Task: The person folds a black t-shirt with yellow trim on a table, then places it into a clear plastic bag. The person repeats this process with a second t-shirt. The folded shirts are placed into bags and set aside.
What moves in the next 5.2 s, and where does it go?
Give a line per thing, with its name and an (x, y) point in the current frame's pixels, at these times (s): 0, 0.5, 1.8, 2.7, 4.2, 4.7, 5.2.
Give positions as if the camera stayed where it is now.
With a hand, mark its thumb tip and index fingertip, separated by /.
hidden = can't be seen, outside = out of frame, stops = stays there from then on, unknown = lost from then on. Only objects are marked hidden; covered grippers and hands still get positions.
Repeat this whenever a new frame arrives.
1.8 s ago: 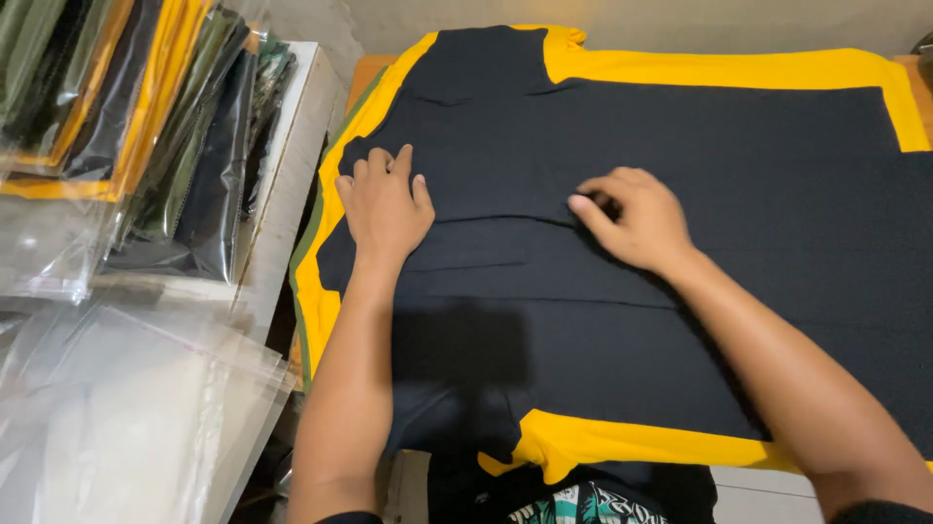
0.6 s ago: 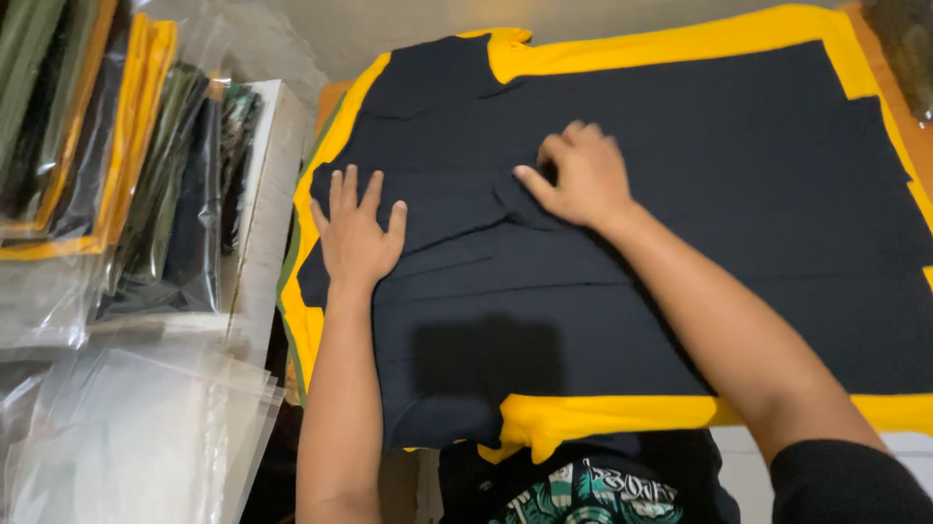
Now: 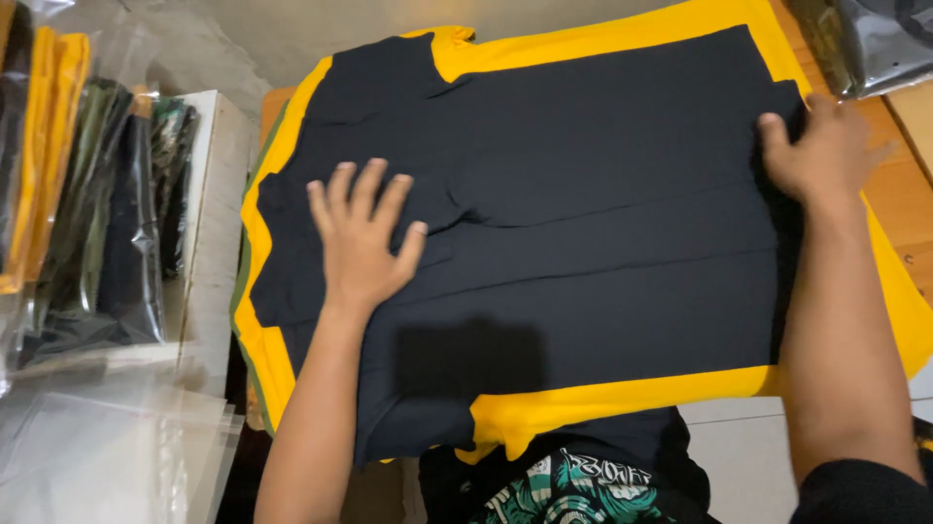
black t-shirt: (532, 207) (526, 224) (551, 214) (531, 215) (541, 208) (542, 209) (548, 211)
left hand: (419, 227)/(406, 181) (455, 216)/(477, 216) (593, 183)/(579, 140) (580, 248)/(549, 188) (582, 279)/(556, 209) stops
right hand: (764, 118)/(803, 98) (816, 132)/(836, 160) (657, 139)/(681, 98) (798, 129)/(811, 116) (807, 97)/(828, 91) (792, 138)/(805, 111) (822, 142)/(815, 103)

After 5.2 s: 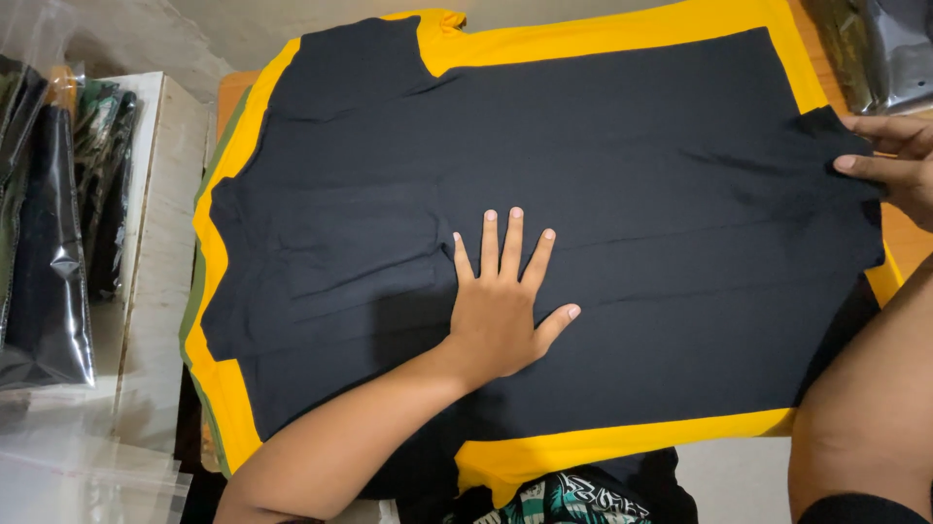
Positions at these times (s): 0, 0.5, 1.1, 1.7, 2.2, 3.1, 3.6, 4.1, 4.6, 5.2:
black t-shirt: (539, 226) (540, 224) (475, 244) (471, 242) (470, 249) (482, 243) (574, 223) (635, 215) (625, 223) (514, 237)
left hand: (578, 312)/(552, 231) (579, 311)/(552, 231) (608, 222)/(581, 188) (603, 193)/(571, 122) (632, 229)/(605, 159) (609, 304)/(570, 159) (471, 159)/(410, 79) (370, 138)/(326, 101) (372, 159)/(373, 136) (496, 220)/(502, 180)
right hand: (835, 165)/(830, 121) (814, 174)/(820, 83) (612, 214)/(621, 114) (619, 187)/(622, 135) (611, 194)/(619, 135) (682, 167)/(688, 168) (774, 144)/(798, 127) (845, 155)/(843, 144) (816, 159)/(804, 120) (574, 189)/(574, 146)

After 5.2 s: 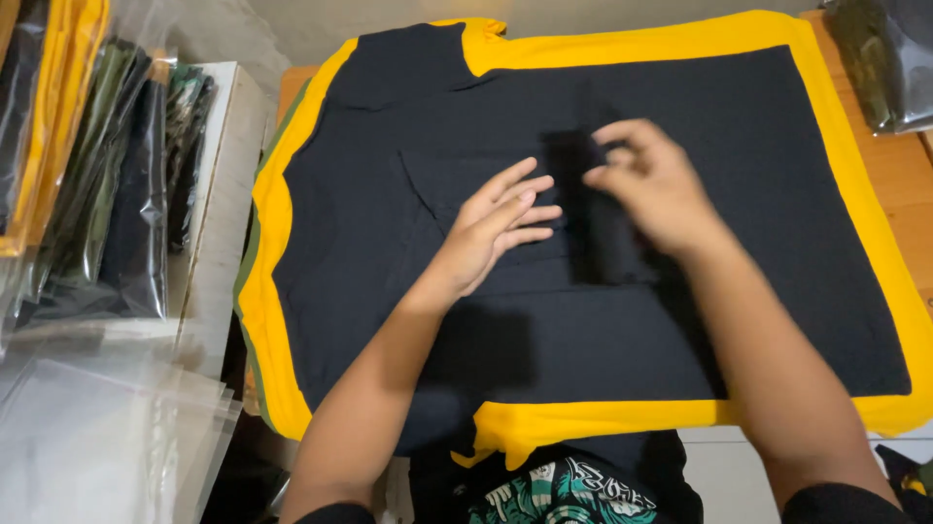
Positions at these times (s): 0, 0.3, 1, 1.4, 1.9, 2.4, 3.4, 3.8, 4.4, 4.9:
black t-shirt: (539, 218) (495, 222) (491, 219) (497, 218) (510, 217) (511, 218) (682, 203) (642, 217) (614, 221) (610, 228)
left hand: (526, 194)/(532, 164) (482, 173)/(496, 173) (409, 201)/(393, 187) (466, 197)/(453, 144) (503, 245)/(468, 174) (478, 305)/(453, 190) (570, 285)/(606, 229) (580, 261)/(595, 268) (524, 288)/(509, 314) (592, 171)/(579, 131)
right hand: (597, 175)/(600, 137) (494, 229)/(482, 184) (482, 236)/(484, 168) (477, 254)/(477, 178) (519, 233)/(540, 153) (586, 207)/(596, 151) (863, 141)/(748, 126) (682, 61)/(641, 80) (694, 92)/(714, 61) (620, 134)/(638, 104)

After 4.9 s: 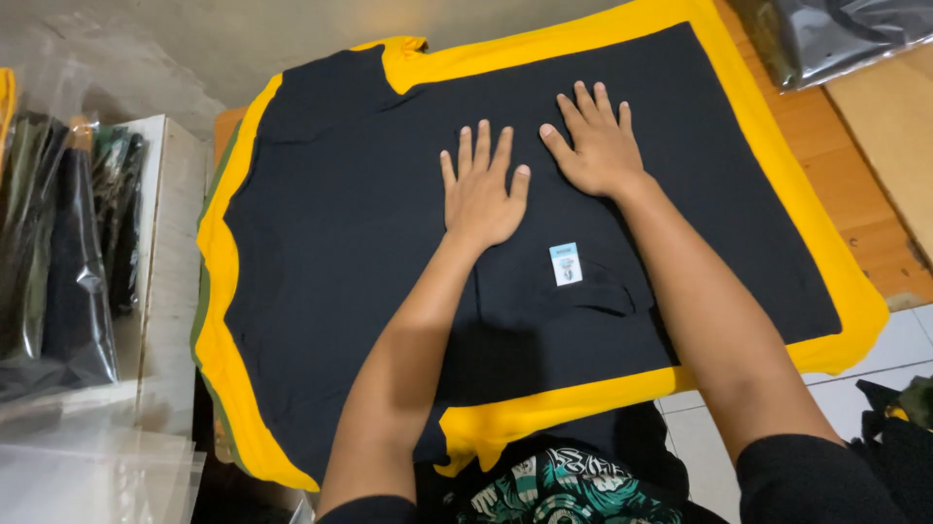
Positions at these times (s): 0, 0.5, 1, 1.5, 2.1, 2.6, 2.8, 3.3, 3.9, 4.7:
clear plastic bag: hidden hidden hidden hidden outside outside outside outside (333, 237) (340, 219)
left hand: (523, 167)/(508, 130) (505, 213)/(474, 183) (485, 314)/(467, 275) (488, 413)/(463, 359) outside outside outside (289, 502)/(293, 488) (436, 186)/(430, 186) (506, 225)/(452, 195)
right hand: (545, 128)/(560, 96) (589, 165)/(611, 136) (628, 302)/(651, 255) (642, 355)/(665, 305) (650, 372)/(664, 315) (651, 371)/(664, 314) (651, 371)/(665, 315) (646, 368)/(663, 313) (639, 368)/(659, 315) (616, 208)/(646, 194)

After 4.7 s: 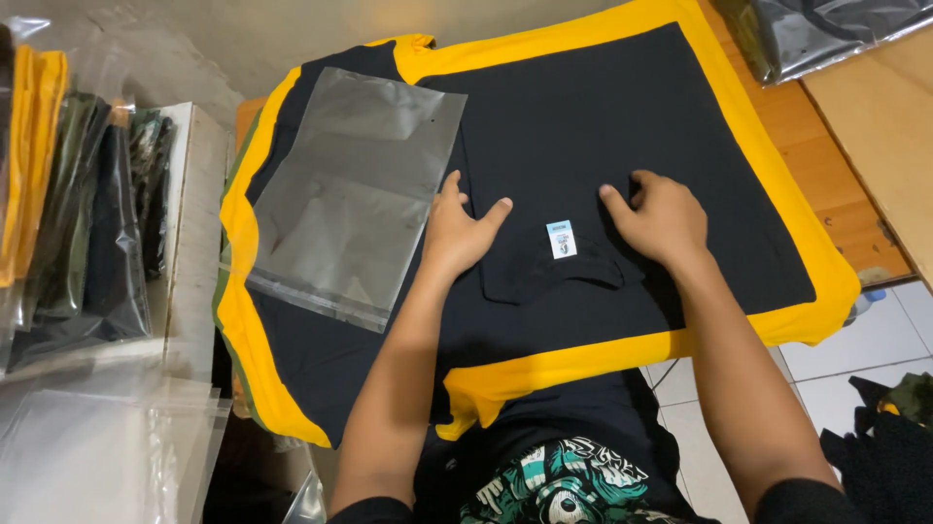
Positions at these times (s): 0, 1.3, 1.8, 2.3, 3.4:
black t-shirt: (548, 201) (514, 194) (502, 212) (572, 134) (590, 131)
clear plastic bag: (359, 196) (359, 196) (359, 196) (354, 186) (433, 151)
left hand: (505, 201)/(456, 177) (501, 189)/(487, 139) (489, 188)/(499, 155) (372, 206)/(343, 199) (449, 220)/(454, 231)
right hand: (608, 191)/(636, 180) (499, 192)/(491, 121) (504, 196)/(483, 154) (576, 116)/(574, 83) (603, 106)/(596, 70)

